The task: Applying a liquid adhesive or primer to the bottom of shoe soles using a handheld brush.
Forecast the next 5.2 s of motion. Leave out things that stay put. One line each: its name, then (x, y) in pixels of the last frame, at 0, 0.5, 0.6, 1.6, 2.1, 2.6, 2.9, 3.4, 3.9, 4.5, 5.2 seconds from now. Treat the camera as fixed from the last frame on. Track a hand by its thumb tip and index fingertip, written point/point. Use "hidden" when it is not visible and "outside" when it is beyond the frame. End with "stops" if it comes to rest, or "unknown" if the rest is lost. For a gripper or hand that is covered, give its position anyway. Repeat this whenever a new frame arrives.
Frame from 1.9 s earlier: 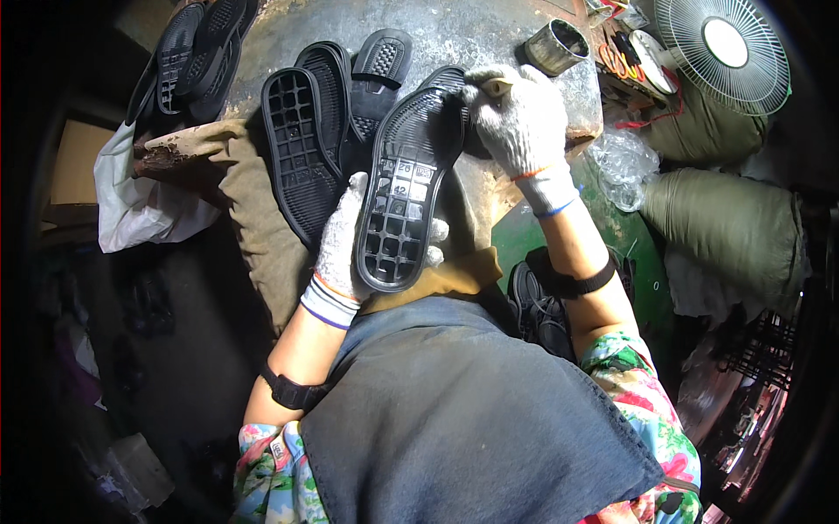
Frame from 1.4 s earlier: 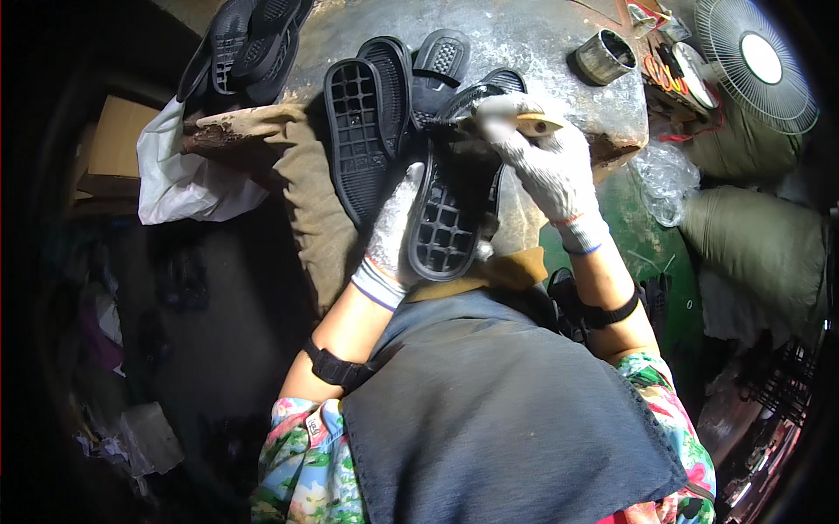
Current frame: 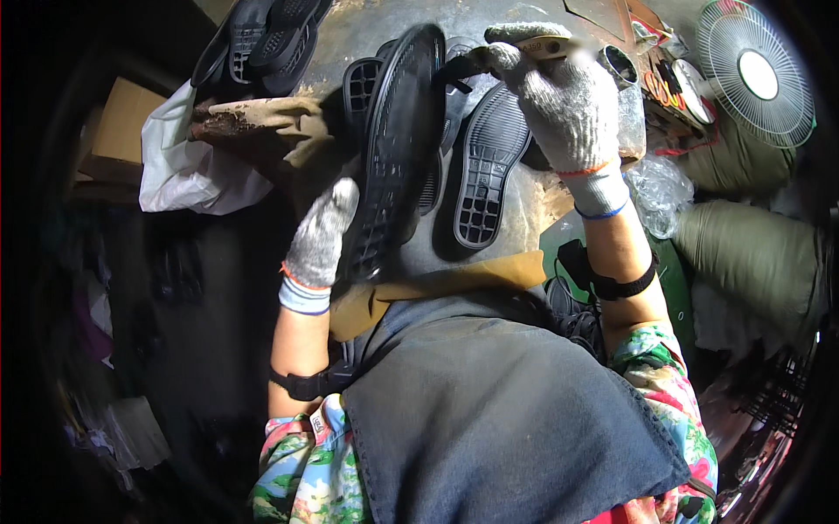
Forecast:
wooden-handled brush: (514, 52) (660, 44) (639, 53) (665, 63) (544, 37) (536, 158) (583, 107) (564, 133) (580, 115) (514, 177) (531, 130)
black rubber shoe sole: (490, 164) (490, 164) (490, 164) (489, 61) (492, 114) (469, 79) (487, 106) (504, 156) (499, 156) (482, 122) (445, 92)
left hand: (336, 187)/(377, 181) (241, 447)/(231, 438) (237, 455)/(227, 442) (425, 90)/(510, 92) (421, 99)/(498, 123) (405, 65)/(470, 75) (443, 108)/(457, 98) (455, 148)/(511, 161) (450, 148)/(502, 160) (435, 126)/(496, 131) (378, 118)/(425, 105)
right hand: (494, 59)/(500, 49) (638, 38)/(638, 29) (639, 48)/(643, 42) (680, 80)/(674, 70) (566, 51)/(549, 25) (522, 159)/(513, 137) (570, 108)/(564, 94) (543, 119)/(540, 104) (562, 102)/(561, 103) (497, 186)/(495, 163) (495, 138)/(496, 120)

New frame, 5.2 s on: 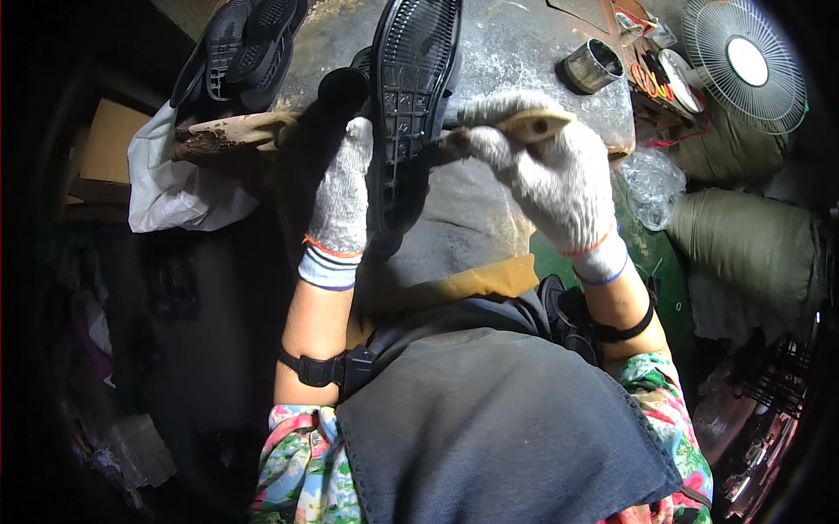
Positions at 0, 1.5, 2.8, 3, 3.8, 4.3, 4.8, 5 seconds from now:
wooden-handled brush: (505, 131) (559, 20) (634, 36) (583, 6) (523, 107) (553, 79) (530, 106) (532, 70)
black rubber shoe sole: (341, 105) (357, 152) (411, 73) (460, 59) (456, 87) (453, 99) (470, 163) (470, 155)
left hand: (346, 130)/(394, 112) (343, 165)/(352, 144) (383, 86)/(409, 78) (403, 69)/(500, 72) (397, 89)/(482, 93) (395, 90)/(431, 88) (430, 149)/(485, 163) (425, 137)/(485, 154)
right hand: (467, 144)/(467, 124) (577, 23)/(571, 11) (652, 54)/(643, 42) (598, 18)/(589, 5) (520, 105)/(507, 88) (543, 80)/(537, 67) (506, 107)/(499, 92) (513, 71)/(518, 67)

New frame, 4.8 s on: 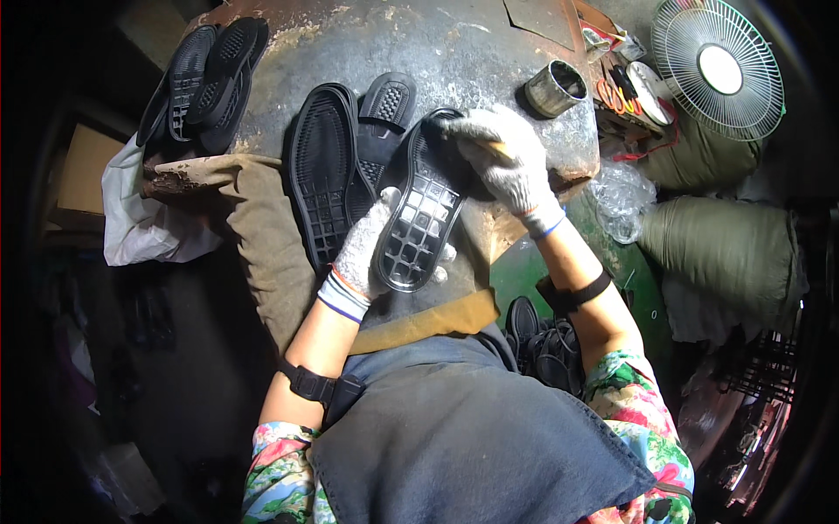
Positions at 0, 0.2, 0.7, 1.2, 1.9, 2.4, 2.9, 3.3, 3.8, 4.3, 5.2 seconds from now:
wooden-handled brush: (485, 141) (488, 102) (490, 100) (498, 103) (440, 234) (441, 166) (418, 92) (520, 53) (594, 74) (625, 80) (470, 173)
black rubber shoe sole: (425, 203) (424, 196) (423, 196) (431, 194) (371, 131) (353, 123) (281, 286) hidden hidden hidden hidden
black rubber shoe sole: (323, 177) (323, 177) (323, 177) (323, 177) (323, 177) (323, 177) (323, 177) (323, 177) (324, 182) (304, 125) (412, 153)
left hand: (384, 190)/(440, 202) (379, 179)/(439, 193) (380, 182)/(434, 198) (385, 173)/(448, 195) (321, 127)/(403, 127) (305, 150)/(344, 126) (238, 334)/(285, 319) (165, 453)/(152, 408) (335, 238)/(287, 201) (252, 154)/(336, 121) (359, 136)/(424, 139)
right hand: (461, 143)/(452, 129) (469, 104)/(473, 99) (493, 92)/(488, 92) (507, 102)/(501, 90) (441, 241)/(438, 213) (410, 177)/(409, 154) (431, 88)/(428, 65) (541, 64)/(535, 39) (585, 69)/(588, 63) (631, 85)/(629, 73) (467, 169)/(455, 150)

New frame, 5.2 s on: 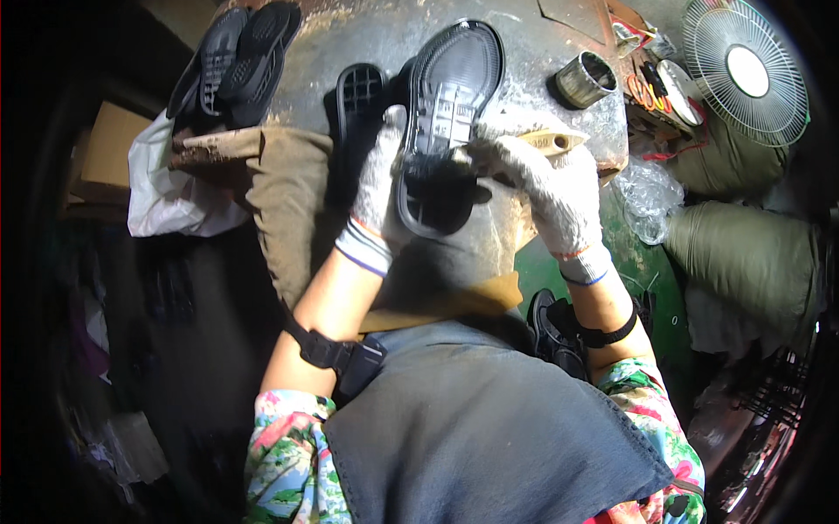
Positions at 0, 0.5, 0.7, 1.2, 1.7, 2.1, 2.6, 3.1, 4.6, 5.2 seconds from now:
wooden-handled brush: (501, 151) (531, 136) (569, 116) (533, 127) (536, 106) (478, 189) (475, 220) (491, 107) (633, 76) (641, 78)
black rubber shoe sole: (446, 128) (433, 136) (456, 155) (483, 181) (475, 183) (446, 177) (381, 140) (364, 153) hidden hidden
black rubber shoe sole: (359, 131) (359, 131) (359, 131) (359, 131) (359, 131) (359, 131) (359, 131) (359, 131) (359, 131) (373, 117)
left hand: (394, 113)/(457, 120) (391, 129)/(414, 137) (412, 139)/(448, 154) (424, 172)/(484, 181) (419, 173)/(472, 182) (398, 158)/(455, 159) (331, 112)/(407, 124) (327, 163)/(381, 156) (349, 158)/(356, 134) (313, 117)/(318, 96)
right hand: (498, 147)/(487, 129) (523, 140)/(515, 121) (566, 114)/(560, 104) (512, 124)/(511, 114) (528, 100)/(526, 100) (469, 195)/(468, 175) (469, 220)/(467, 198) (461, 113)/(465, 97) (626, 70)/(629, 66) (655, 84)/(649, 74)

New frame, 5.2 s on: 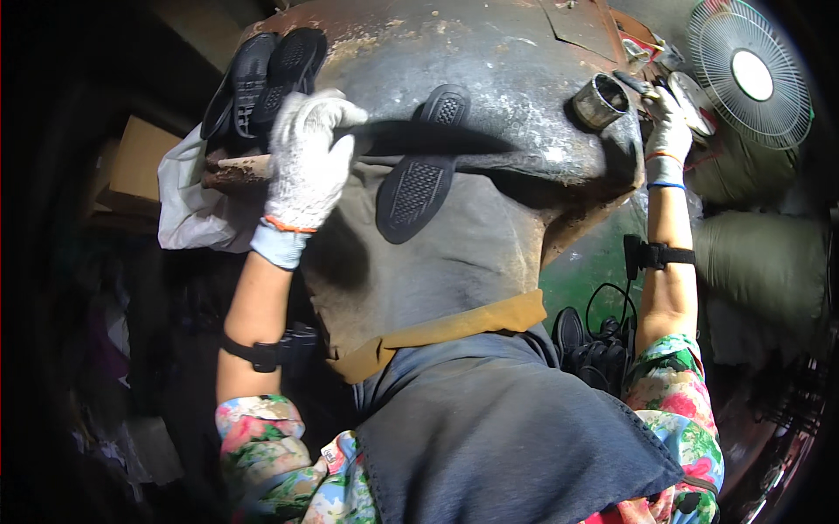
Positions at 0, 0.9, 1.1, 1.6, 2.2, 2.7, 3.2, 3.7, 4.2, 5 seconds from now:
wooden-handled brush: (649, 92) (550, 84) (532, 135) (549, 165) (538, 151) (540, 121) (515, 138) (499, 224) (486, 194) (400, 130)
black rubber shoe sole: (413, 138) (492, 169) (477, 151) (464, 145) (485, 203) (477, 197) (471, 199) (439, 132) (387, 123) (336, 276)
left hand: (351, 139)/(356, 119) (433, 164)/(506, 179) (419, 152)/(497, 156) (422, 130)/(464, 138) (444, 196)/(494, 200) (435, 185)/(488, 194) (436, 185)/(485, 195) (390, 134)/(465, 130) (344, 142)/(404, 133) (287, 307)/(357, 305)
right hand: (662, 97)/(656, 87) (562, 92)/(542, 75) (537, 132)/(523, 120) (531, 171)/(529, 155) (518, 151)/(513, 138) (526, 125)/(531, 123) (515, 132)/(510, 131) (495, 229)/(492, 203) (460, 197)/(461, 181) (385, 147)/(383, 128)

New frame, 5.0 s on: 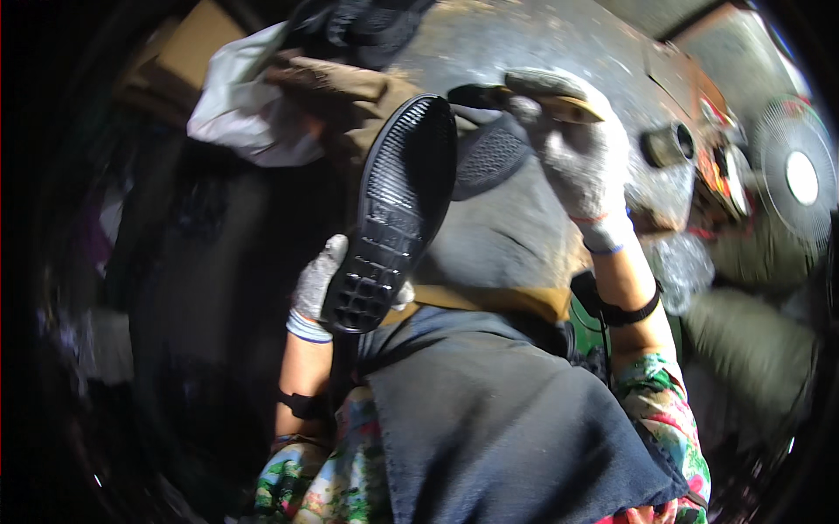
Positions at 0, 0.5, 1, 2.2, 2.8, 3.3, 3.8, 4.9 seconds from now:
wooden-handled brush: (527, 100) (427, 200) (537, 169) (653, 92) (688, 143) (710, 161) (644, 92) (628, 143)
black rubber shoe sole: (396, 214) (346, 163) (388, 256) hidden hidden hidden hidden hidden
black rubber shoe sole: (482, 151) (482, 151) (482, 151) (495, 135) (482, 79) (500, 89) (549, 144) (537, 142)
left hand: (327, 230)/(400, 250) (317, 213)/(338, 178) (308, 269)/(357, 268) (496, 143)/(472, 112) (508, 67)/(525, 58) (492, 129)/(488, 76) (510, 122)/(564, 156) (509, 116)/(535, 129)
right hand: (508, 108)/(510, 91) (416, 215)/(407, 195) (511, 174)/(484, 149) (670, 104)/(672, 83) (672, 136)/(678, 136) (721, 168)/(718, 163) (650, 102)/(648, 81) (623, 139)/(616, 126)

